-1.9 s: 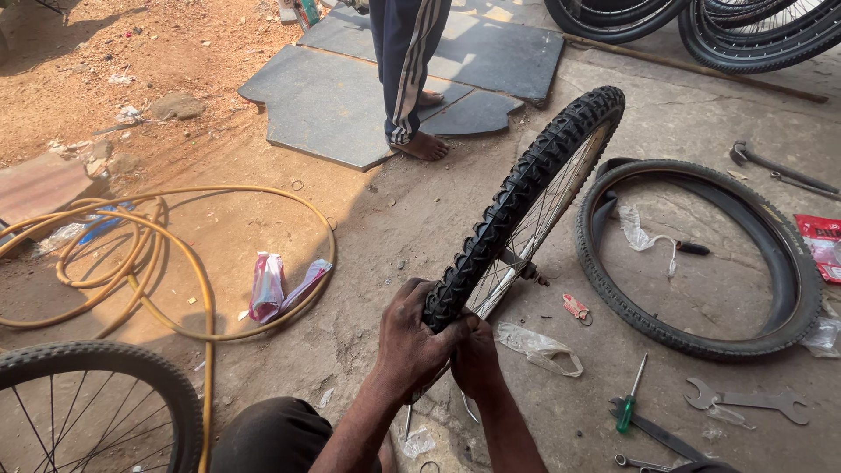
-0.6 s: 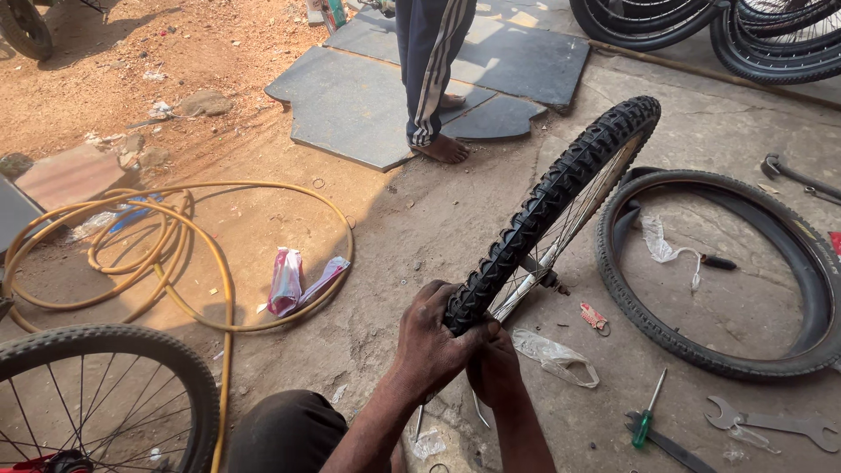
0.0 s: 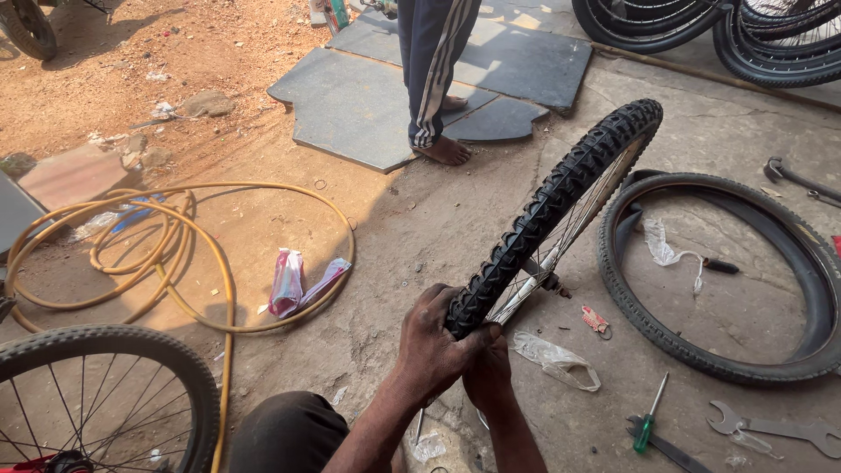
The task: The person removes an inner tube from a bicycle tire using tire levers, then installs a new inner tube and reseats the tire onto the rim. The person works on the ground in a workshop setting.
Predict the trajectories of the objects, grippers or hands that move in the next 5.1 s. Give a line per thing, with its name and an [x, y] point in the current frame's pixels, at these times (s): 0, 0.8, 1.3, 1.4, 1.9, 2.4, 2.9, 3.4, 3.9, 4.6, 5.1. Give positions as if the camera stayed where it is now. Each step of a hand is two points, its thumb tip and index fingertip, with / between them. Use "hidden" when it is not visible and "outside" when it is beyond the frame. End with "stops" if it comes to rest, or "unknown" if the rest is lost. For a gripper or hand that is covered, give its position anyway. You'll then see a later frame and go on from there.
bicycle wheel with knobby black tire: [545, 242] [548, 241] [553, 244] [553, 244] [553, 235] [536, 233] [547, 230] [561, 240] [576, 235] [552, 234] [538, 229]
left hand: [495, 334]/[474, 305] [500, 334]/[475, 302] [501, 338]/[476, 307] [500, 337]/[474, 304] [478, 297]/[446, 259] [455, 289]/[422, 281] [466, 287]/[438, 274] [506, 287]/[469, 279] [509, 290]/[472, 273] [490, 295]/[456, 282] [489, 297]/[460, 284]
right hand: [480, 327]/[459, 318] [483, 331]/[464, 316] [481, 333]/[463, 324] [485, 335]/[466, 324] [474, 302]/[458, 302] [457, 297]/[442, 293] [467, 288]/[449, 293] [579, 328]/[573, 323] [585, 435]/[588, 430] [486, 305]/[482, 300] [494, 308]/[492, 301]

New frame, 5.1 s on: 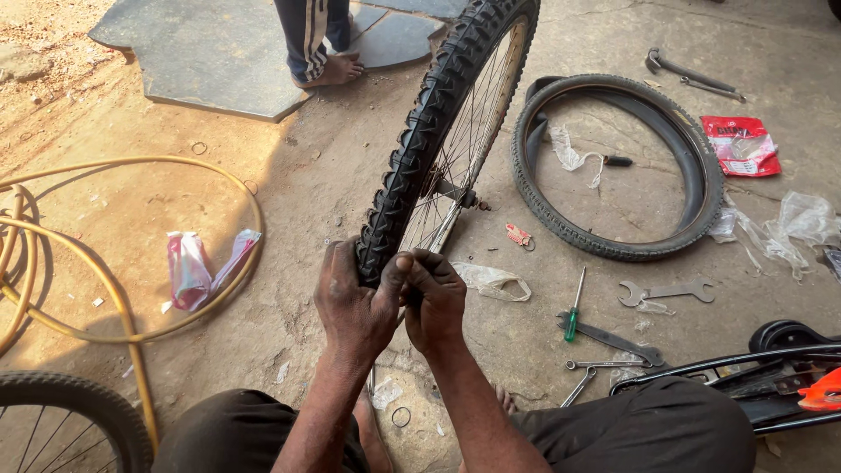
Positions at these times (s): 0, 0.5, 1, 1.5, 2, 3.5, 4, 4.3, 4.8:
bicycle wheel with knobby black tire: [440, 171] [442, 172] [446, 173] [447, 173] [442, 178] [459, 189] [423, 228] [444, 234] [474, 248]
left hand: [402, 258]/[370, 249] [385, 266]/[369, 258] [402, 267]/[374, 256] [401, 266]/[370, 254] [405, 267]/[371, 258] [437, 300]/[410, 249] [385, 219]/[375, 215] [404, 232]/[403, 228] [403, 234]/[403, 249]
right hand: [415, 264]/[412, 257] [398, 261]/[393, 255] [406, 262]/[388, 271] [408, 261]/[396, 278] [410, 267]/[398, 283] [491, 240]/[501, 211] [470, 245]/[468, 229] [468, 241]/[470, 237] [520, 221]/[536, 219]

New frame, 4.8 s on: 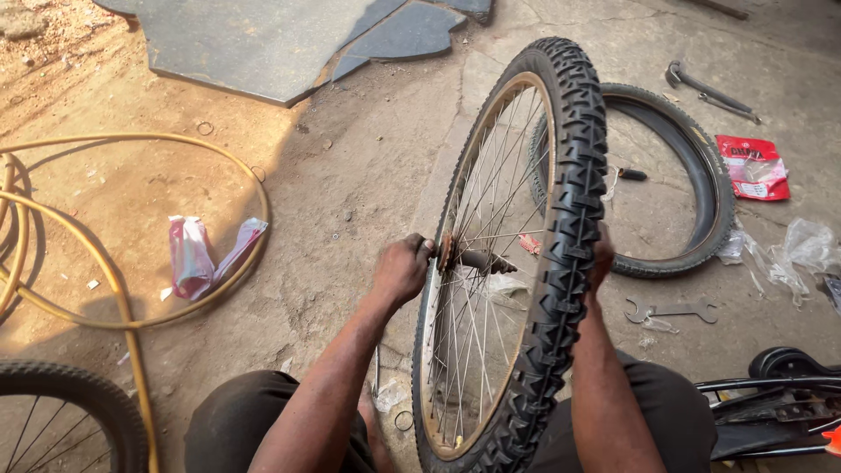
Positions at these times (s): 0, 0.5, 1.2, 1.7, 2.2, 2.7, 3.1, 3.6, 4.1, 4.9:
bicycle wheel with knobby black tire: [499, 260] [497, 261] [441, 253] [443, 227] [570, 257] [613, 255] [601, 260] [546, 229] [543, 228] [514, 206]
red bicycle frame without rear wheel: [802, 427] [802, 427] [802, 427] [802, 427] [802, 427] [802, 427] [802, 427] outside outside outside
left hand: [429, 240]/[424, 253] [430, 246]/[430, 242] [412, 249]/[416, 251] [419, 228]/[423, 229] [495, 226]/[478, 220] [626, 337]/[602, 255] [626, 314]/[604, 230] [542, 234]/[537, 195] [544, 221]/[539, 185] [552, 122]/[496, 95]
right hand: [549, 236]/[565, 235] [498, 268]/[495, 265] [480, 279]/[480, 268] [674, 285]/[630, 233] [664, 280]/[704, 217] [707, 236]/[711, 202] [707, 307]/[724, 270] outside [832, 371]/outside [534, 337]/[550, 272]

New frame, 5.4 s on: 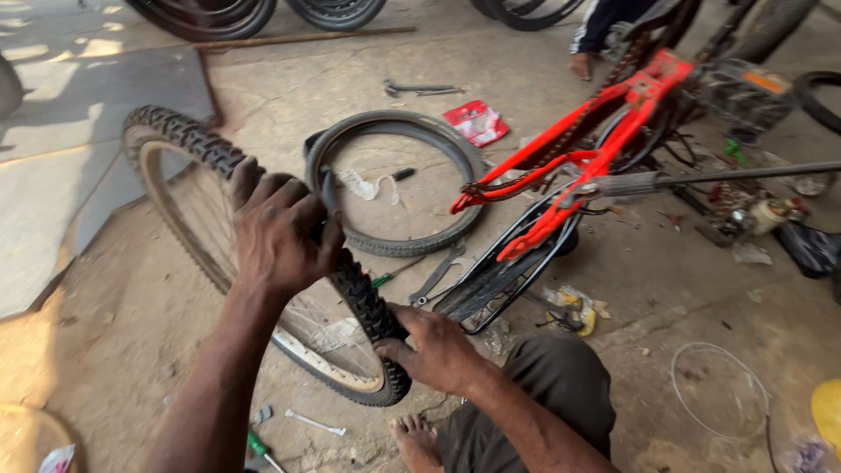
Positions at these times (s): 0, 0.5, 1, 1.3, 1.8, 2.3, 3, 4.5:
bicycle wheel with knobby black tire: [263, 263] [303, 247] [440, 225] [513, 243] [473, 292] hidden hidden hidden
left hand: [340, 219]/[327, 213] [428, 227]/[405, 239] [527, 227]/[515, 228] [576, 258]/[570, 252] [511, 236]/[504, 233] [718, 369]/[694, 357] [670, 249]/[658, 220] [665, 274]/[652, 244]
right hand: [376, 352]/[386, 315] [407, 341]/[425, 332] [499, 363]/[519, 317] [698, 372]/[696, 342] outside outside [764, 263]/[764, 268] [736, 276]/[744, 270]

